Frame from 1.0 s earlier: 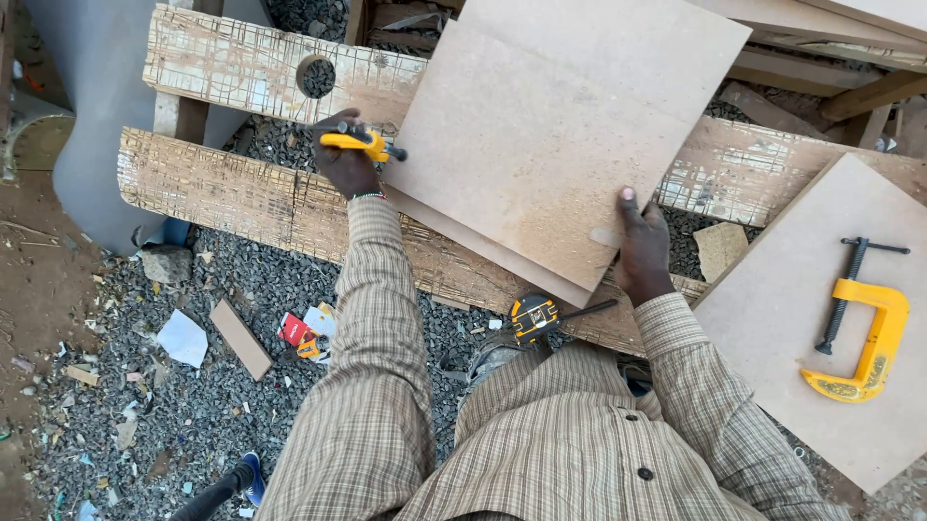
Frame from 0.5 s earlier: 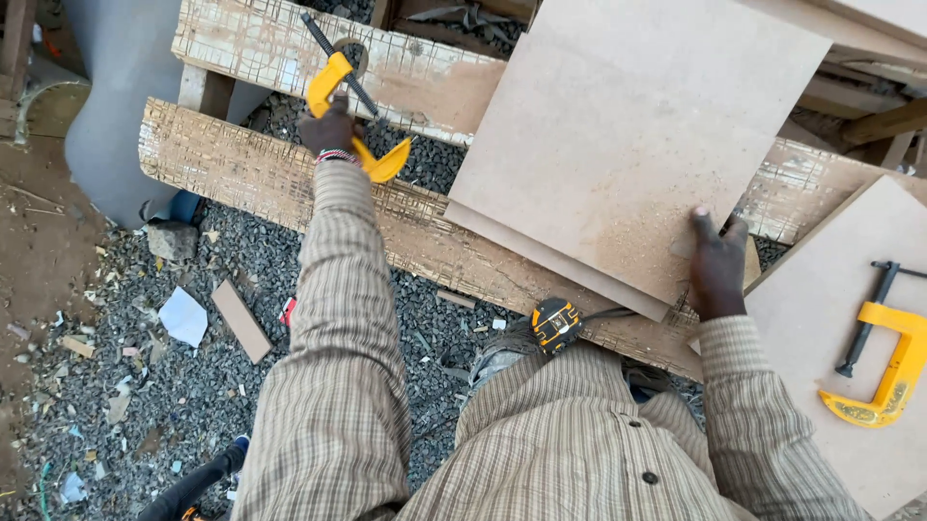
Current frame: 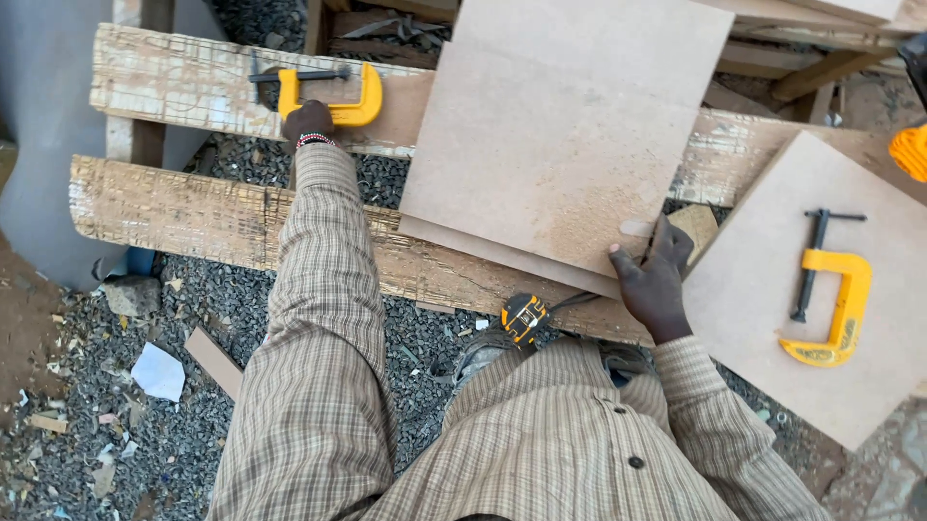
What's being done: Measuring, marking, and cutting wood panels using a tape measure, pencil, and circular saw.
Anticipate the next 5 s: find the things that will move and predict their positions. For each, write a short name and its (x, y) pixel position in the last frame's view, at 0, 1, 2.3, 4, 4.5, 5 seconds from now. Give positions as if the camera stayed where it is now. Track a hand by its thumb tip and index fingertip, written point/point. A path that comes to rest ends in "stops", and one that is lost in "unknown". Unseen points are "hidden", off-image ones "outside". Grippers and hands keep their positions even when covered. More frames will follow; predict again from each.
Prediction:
yellow C-clamp: (327, 104) (369, 88) stops
small wood panel: (539, 162) (303, 182) (398, 248) stops
large wood panel: (587, 46) (573, 128) (573, 128) (573, 128) (580, 164) (610, 139)
yellow and black tape measure: (524, 316) (524, 316) (646, 308) (569, 365) (536, 333) (425, 195)
left hand: (325, 102)/(316, 112) (267, 273)/(272, 273) (680, 360)/(651, 289) (590, 325)/(601, 350) (548, 293)/(543, 296) (445, 169)/(418, 149)
right hand: (612, 247)/(658, 213) (388, 172)/(390, 103) (647, 284)/(670, 294) unknown

